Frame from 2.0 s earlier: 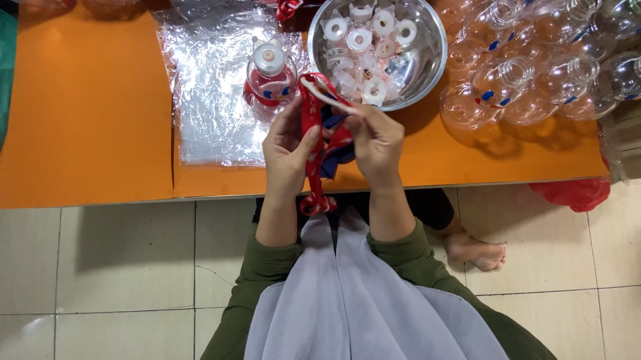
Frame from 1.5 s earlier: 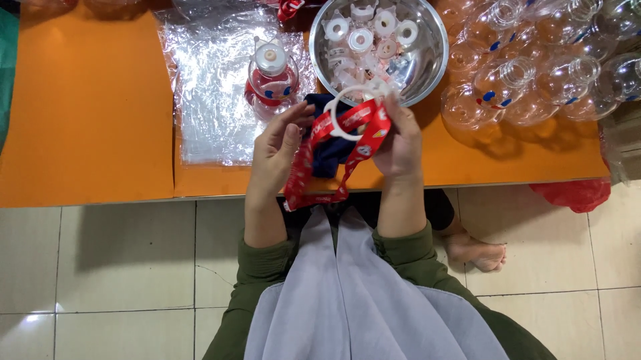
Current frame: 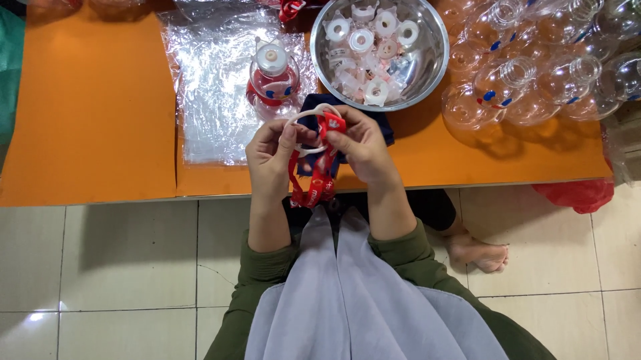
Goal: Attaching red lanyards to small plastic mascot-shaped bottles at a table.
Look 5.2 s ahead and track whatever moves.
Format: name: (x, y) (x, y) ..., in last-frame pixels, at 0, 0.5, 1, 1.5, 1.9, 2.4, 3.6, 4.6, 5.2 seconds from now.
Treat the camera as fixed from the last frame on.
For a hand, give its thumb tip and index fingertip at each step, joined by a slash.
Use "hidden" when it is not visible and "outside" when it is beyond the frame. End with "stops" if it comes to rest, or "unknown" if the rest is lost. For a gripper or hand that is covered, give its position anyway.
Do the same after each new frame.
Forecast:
red lanyard with white ring: (319, 150) (326, 139) (313, 143) (307, 150) (303, 119) (286, 116) (332, 149) (306, 142) (310, 145)
left hand: (290, 125)/(300, 129) (308, 143)/(315, 131) (304, 139)/(310, 122) (275, 136)/(296, 122) (255, 92)/(273, 86) (201, 101)/(200, 107) (259, 148)/(253, 176) (255, 123)/(265, 152) (243, 120)/(245, 152)
right hand: (327, 135)/(324, 109) (356, 115)/(346, 96) (316, 137)/(323, 99) (324, 138)/(322, 106) (323, 152)/(313, 116) (371, 137)/(355, 131) (455, 100)/(448, 134) (315, 137)/(337, 86) (369, 113)/(350, 132)

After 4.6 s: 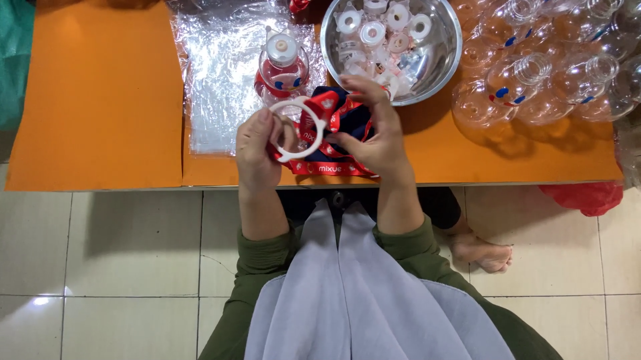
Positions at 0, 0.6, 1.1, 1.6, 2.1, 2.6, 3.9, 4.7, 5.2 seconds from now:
red lanyard with white ring: (316, 135) (320, 138) (284, 137) (272, 130) (280, 142) (289, 123) (321, 125) (314, 130) (294, 123)
left hand: (265, 114)/(274, 144) (253, 111)/(253, 144) (180, 112)/(201, 125) (171, 118)/(180, 101) (190, 114)/(216, 135) (181, 120)/(209, 126) (243, 121)/(225, 99) (200, 111)/(201, 107) (146, 122)/(175, 126)
right hand: (326, 130)/(349, 79) (381, 107)/(360, 126) (367, 152)/(377, 152) (365, 159)/(370, 159) (349, 177)/(354, 162) (388, 110)/(388, 98) (446, 102)/(452, 99) (447, 104)/(453, 101) (429, 112)/(436, 105)

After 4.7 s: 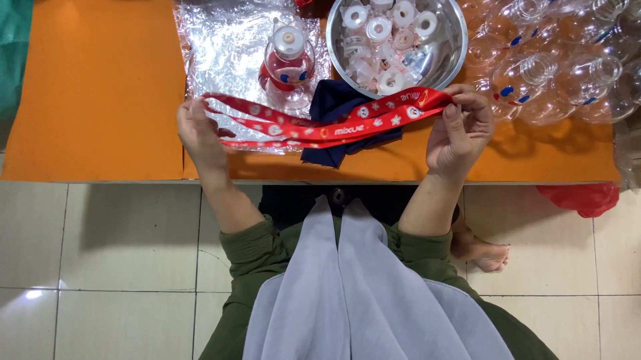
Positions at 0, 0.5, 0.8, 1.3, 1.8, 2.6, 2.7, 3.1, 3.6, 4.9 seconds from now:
red lanyard with white ring: (319, 128) (299, 120) (300, 118) (301, 118) (288, 148) (332, 118) (340, 110) (347, 110) (352, 107) (318, 126)
left hand: (203, 107)/(204, 102) (148, 117)/(178, 121) (136, 116)/(170, 119) (138, 120)/(167, 102) (231, 115)/(230, 99) (362, 143)/(292, 78) (340, 129)/(295, 80) (353, 146)/(350, 150) (357, 148)/(376, 138) (293, 112)/(307, 93)
right hand: (453, 105)/(459, 102) (435, 112)/(442, 105) (450, 117)/(457, 108) (460, 111)/(465, 105) (368, 114)/(368, 108) (352, 101)/(352, 98) (363, 90)/(363, 90) (373, 73)/(371, 72) (379, 57)/(375, 56) (345, 121)/(334, 111)

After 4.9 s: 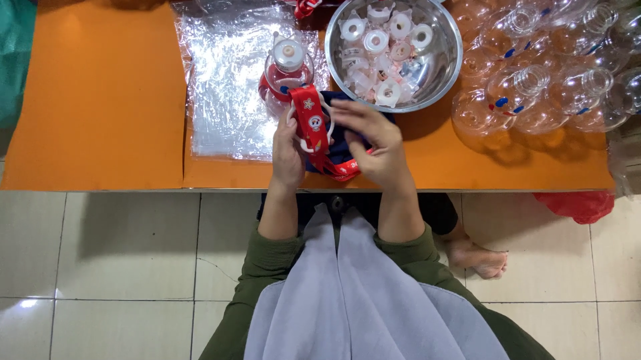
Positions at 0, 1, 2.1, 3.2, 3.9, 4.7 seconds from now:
red lanyard with white ring: (316, 132) (365, 110) (348, 142) (351, 121) (330, 122) (309, 128)
navy blue cloth: (343, 138) (343, 138) (343, 138) (343, 138) (343, 138) (362, 128)
left hand: (291, 118)/(305, 99) (349, 152)/(366, 140) (333, 130)/(346, 113) (321, 133)/(328, 111) (318, 127)/(314, 105) (307, 131)/(302, 123)
right hand: (342, 127)/(331, 117) (395, 79)/(391, 77) (353, 121)/(353, 120) (367, 107)/(370, 103) (337, 122)/(336, 114) (356, 145)/(356, 147)

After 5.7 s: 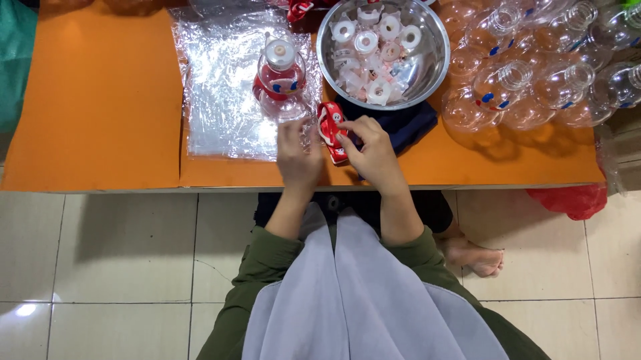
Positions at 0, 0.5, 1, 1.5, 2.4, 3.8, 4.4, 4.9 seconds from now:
capped mascot bottle with red cape: (279, 79) (280, 80) (285, 71) (317, 47) (279, 66) (287, 70) stops
clear plastic bag: hidden (243, 89) (238, 86) (222, 69) (233, 84) (235, 96) (231, 91) (242, 90)
left hand: (314, 128)/(309, 118) (277, 120)/(238, 98) (259, 116)/(246, 100) (205, 124)/(185, 108) (214, 126)/(216, 105) (200, 143)/(221, 151) (160, 148)/(184, 123) (247, 155)/(235, 136)
right hand: (338, 135)/(337, 125) (274, 106)/(319, 49) (281, 88)/(320, 47) (320, 64)/(359, 25) (272, 84)/(303, 44) (281, 85)/(313, 46) (279, 87)/(310, 47) (315, 63)/(311, 48)

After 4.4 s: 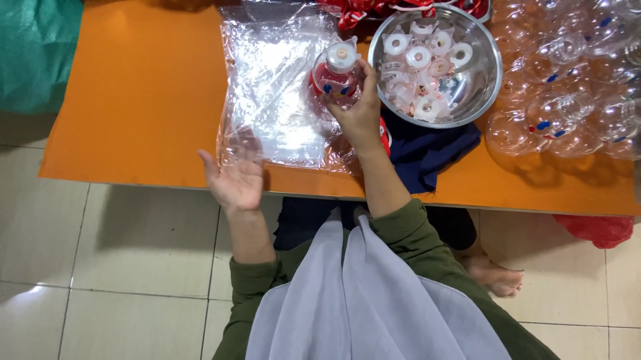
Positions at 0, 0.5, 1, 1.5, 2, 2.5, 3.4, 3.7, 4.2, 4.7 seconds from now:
clear plastic bag: (275, 98) (288, 99) (247, 136) (256, 117) (293, 131) (312, 178) (321, 151) (308, 166) (285, 170) (276, 142)
left hand: (202, 150)/(225, 125) (286, 163)/(275, 142) (211, 170)/(211, 157) (214, 167)/(216, 169) (229, 173)/(238, 184) (252, 196)/(257, 197) (253, 154)/(245, 145) (229, 173)/(230, 169) (195, 168)/(177, 163) (163, 177)/(148, 160)
right hand: (321, 96)/(357, 59) (361, 76)/(357, 60) (324, 96)/(360, 60) (320, 97)/(364, 56) (436, 123)/(440, 110) (391, 162)/(415, 138) (412, 132)/(415, 133) (406, 135)/(412, 136) (367, 156)/(371, 149) (341, 140)/(337, 122)

